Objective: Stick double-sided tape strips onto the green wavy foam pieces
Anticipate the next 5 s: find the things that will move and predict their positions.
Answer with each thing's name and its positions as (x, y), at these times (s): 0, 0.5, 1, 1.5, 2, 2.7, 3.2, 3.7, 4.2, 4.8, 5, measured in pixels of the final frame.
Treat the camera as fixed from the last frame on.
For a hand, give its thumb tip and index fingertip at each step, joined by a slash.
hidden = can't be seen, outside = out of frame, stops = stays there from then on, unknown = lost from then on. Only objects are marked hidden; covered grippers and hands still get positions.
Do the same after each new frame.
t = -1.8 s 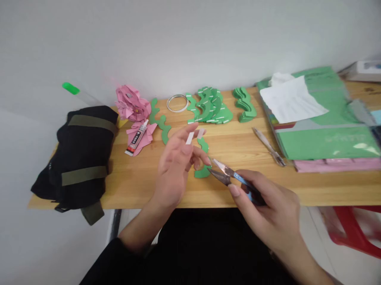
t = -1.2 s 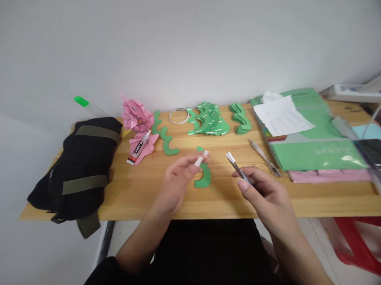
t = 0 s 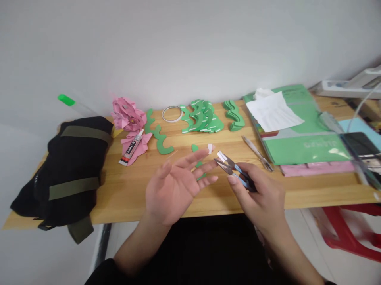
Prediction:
blue-handled thread snips: (236, 172) (236, 173) (236, 175) (241, 177) (242, 182) (238, 189) (239, 188) (239, 186) (238, 185) (206, 188) (209, 207)
narrow white tape strip: (222, 156) (221, 161) (222, 162) (224, 165) (223, 173) (220, 181) (219, 179) (219, 177) (218, 176) (207, 161) (207, 176)
short white tape piece: (210, 148) (211, 150) (211, 151) (214, 152) (217, 159) (214, 162) (202, 142) (205, 144) (200, 147) (224, 162) (220, 161)
wide white tape piece: (189, 173) (182, 158) (186, 159) (184, 162) (180, 159) (184, 176) (188, 191) (207, 214) (198, 178) (217, 181) (223, 181)
left hand: (170, 154)/(208, 152) (179, 156)/(217, 160) (185, 158)/(219, 165) (182, 160)/(220, 166) (176, 155)/(217, 166) (180, 153)/(210, 160) (191, 198)/(216, 171) (210, 217)/(218, 182) (194, 182)/(213, 168) (210, 162)/(225, 162) (226, 184)/(235, 183)
right hand: (229, 175)/(231, 171) (229, 177)/(236, 170) (230, 178)/(239, 170) (233, 180)/(238, 174) (233, 189)/(241, 179) (228, 197)/(233, 189) (234, 196)/(241, 186) (233, 190)/(240, 183) (231, 190)/(231, 179) (215, 190)/(204, 179) (236, 186)/(229, 187)

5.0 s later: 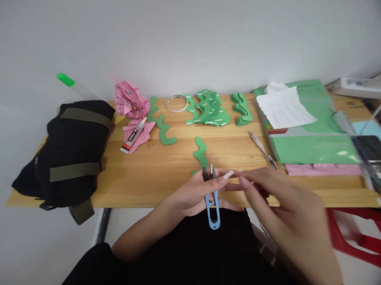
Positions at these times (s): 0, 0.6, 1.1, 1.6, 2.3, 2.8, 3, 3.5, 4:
blue-handled thread snips: (212, 199) (215, 177) (216, 178) (212, 171) (211, 175) (205, 175) (204, 173) (167, 176) (169, 176)
narrow white tape strip: (212, 169) hidden hidden hidden hidden hidden hidden hidden (187, 176)
narrow white tape strip: hidden hidden hidden hidden hidden (210, 182) (211, 184) (225, 171) (219, 156)
short white tape piece: (226, 155) (215, 152) (214, 151) (213, 148) (217, 148) (219, 148) (218, 148) (184, 162) (192, 162)
wide white tape piece: (228, 175) (221, 174) (224, 174) (219, 167) (218, 173) (228, 166) (228, 165) (183, 165) (183, 165)
left hand: (232, 178)/(241, 178) (220, 176)/(227, 171) (220, 174)/(225, 172) (219, 170)/(224, 164) (219, 173)/(227, 166) (227, 168)/(229, 164) (225, 168)/(227, 160) (190, 163)/(189, 155) (185, 168)/(189, 161)
right hand: (242, 181)/(235, 181) (224, 177)/(226, 182) (225, 176)/(226, 178) (224, 174)/(223, 175) (225, 173)/(226, 182) (220, 185)/(214, 197) (219, 188)/(211, 198) (231, 173)/(235, 177) (228, 163)/(223, 161)

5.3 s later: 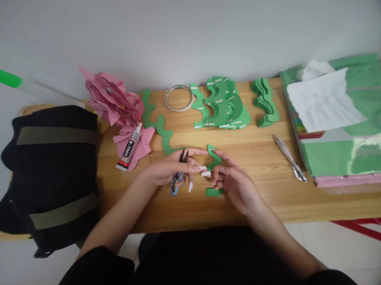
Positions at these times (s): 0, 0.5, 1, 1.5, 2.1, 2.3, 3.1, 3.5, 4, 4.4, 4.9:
blue-handled thread snips: (179, 173) (181, 170) (183, 171) (183, 173) (188, 189) (192, 198) (191, 201) (179, 216) (178, 214) (179, 215) (180, 219)
narrow white tape strip: (190, 187) (192, 183) (193, 184) (191, 185) (200, 209) (211, 212) (227, 232) (229, 200) (211, 200) stops
short white tape piece: (206, 173) (207, 170) (209, 173) (208, 175) (221, 192) (224, 194) (218, 190) (201, 196) (202, 196) (203, 197) (204, 199)
wide white tape piece: (202, 168) (204, 165) (207, 166) (205, 167) (215, 182) (219, 186) (216, 193) (195, 194) (196, 194) (197, 196) (199, 201)
left hand: (205, 171)/(209, 155) (204, 167)/(211, 151) (206, 169)/(209, 150) (204, 169)/(209, 150) (219, 194)/(215, 154) (226, 198)/(216, 160) (219, 201)/(199, 162) (200, 202)/(190, 179) (200, 201)/(191, 177) (201, 203)/(192, 178) (203, 208)/(193, 180)
right hand: (217, 169)/(213, 153) (217, 168)/(214, 154) (218, 169)/(215, 154) (220, 165)/(212, 150) (234, 183)/(229, 184) (246, 201)/(241, 203) (235, 235)/(227, 238) (237, 210)/(230, 201) (220, 206)/(212, 201) stops

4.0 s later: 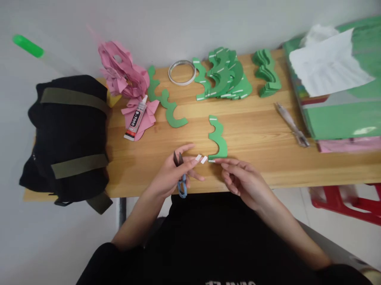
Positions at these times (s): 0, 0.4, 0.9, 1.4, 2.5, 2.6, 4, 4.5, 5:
blue-handled thread snips: (181, 175) (182, 176) (183, 178) (185, 178) (185, 178) (185, 178) (199, 165) (266, 157) (274, 158)
narrow white tape strip: (213, 161) (213, 161) (212, 161) (213, 161) (214, 160) (214, 161) hidden hidden (218, 166)
short white tape piece: (204, 159) (205, 160) (206, 162) (207, 162) (208, 161) (208, 161) (212, 138) (205, 140) (212, 142)
wide white tape piece: (198, 158) (200, 160) (201, 163) (205, 166) (205, 165) (203, 165) (211, 146) (225, 161) (240, 167)
left hand: (202, 159)/(194, 146) (203, 162)/(195, 147) (205, 165)/(196, 148) (207, 167)/(195, 145) (206, 168)/(195, 143) (206, 167)/(195, 143) (212, 149)/(206, 138) (222, 165)/(219, 161) (232, 169)/(231, 168)
right hand: (221, 164)/(214, 163) (221, 163)/(216, 163) (221, 164)/(216, 163) (220, 164)/(214, 163) (226, 174)/(212, 159) (225, 178)/(210, 162) (204, 178)/(196, 158) (248, 163)/(238, 164) (242, 171)/(241, 171)

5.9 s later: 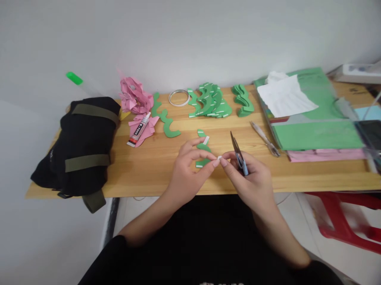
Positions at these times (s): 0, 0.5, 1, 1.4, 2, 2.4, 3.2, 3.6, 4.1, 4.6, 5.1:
blue-handled thread snips: (239, 155) (247, 154) (242, 155) (237, 152) (241, 153) (237, 154) (229, 157) (228, 157) (227, 164) (228, 167) (226, 168)
short white tape piece: (206, 140) (206, 135) (211, 136) (212, 134) (209, 131) (210, 131) (212, 130) (214, 131) (204, 119) (223, 134) (229, 145)
wide white tape piece: (220, 158) (223, 156) (223, 156) (223, 148) (221, 153) (218, 146) (221, 145) (220, 145) hidden hidden hidden
narrow white tape strip: hidden hidden hidden hidden hidden hidden hidden (223, 146) (217, 155) stops
left hand: (216, 160)/(216, 162) (216, 155)/(216, 156) (219, 158)/(219, 160) (218, 157)/(219, 159) (218, 154)/(218, 155) (218, 148)/(217, 151) (221, 147)/(221, 148) (224, 147)/(221, 148) (207, 145)/(205, 124) (208, 159)/(233, 138) (208, 160)/(234, 144)
right hand: (221, 161)/(219, 163) (228, 158)/(223, 159) (227, 159)/(222, 161) (228, 157)/(222, 151) (228, 158)/(221, 156) unknown

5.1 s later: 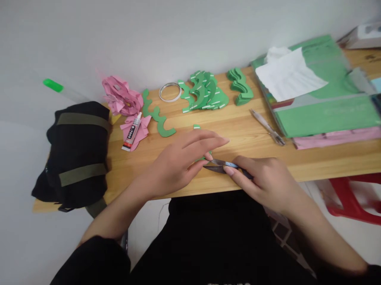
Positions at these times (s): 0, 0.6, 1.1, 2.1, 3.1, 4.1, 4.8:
blue-handled thread snips: (226, 166) (233, 145) (214, 136) (214, 135) (230, 141) (227, 126) (218, 99)
green wavy foam piece: (202, 152) (202, 152) (202, 152) (196, 140) (198, 140) (202, 145) (214, 139)
narrow white tape strip: (199, 164) (199, 164) (199, 164) (199, 164) (199, 164) (199, 164) (226, 157)
narrow white tape strip: (196, 127) (196, 127) (196, 127) (196, 127) (196, 127) (196, 127) (207, 118)
short white tape piece: (226, 142) (195, 131) (191, 128) hidden hidden (190, 127) (167, 118)
narrow white tape strip: (211, 157) (203, 149) (197, 146) (200, 144) (201, 144) (201, 144) (211, 139)
left hand: (205, 161)/(231, 142) (199, 150)/(195, 125) (191, 143)/(188, 120) (202, 162)/(189, 126) (199, 160)/(192, 131) (193, 147)/(185, 117) (177, 135)/(154, 110)
right hand: (226, 168)/(234, 176) (216, 154)/(217, 152) (201, 144)/(205, 147) (201, 140)/(205, 149) (218, 144)/(214, 143) (212, 129)/(212, 136) (205, 113)/(208, 113)

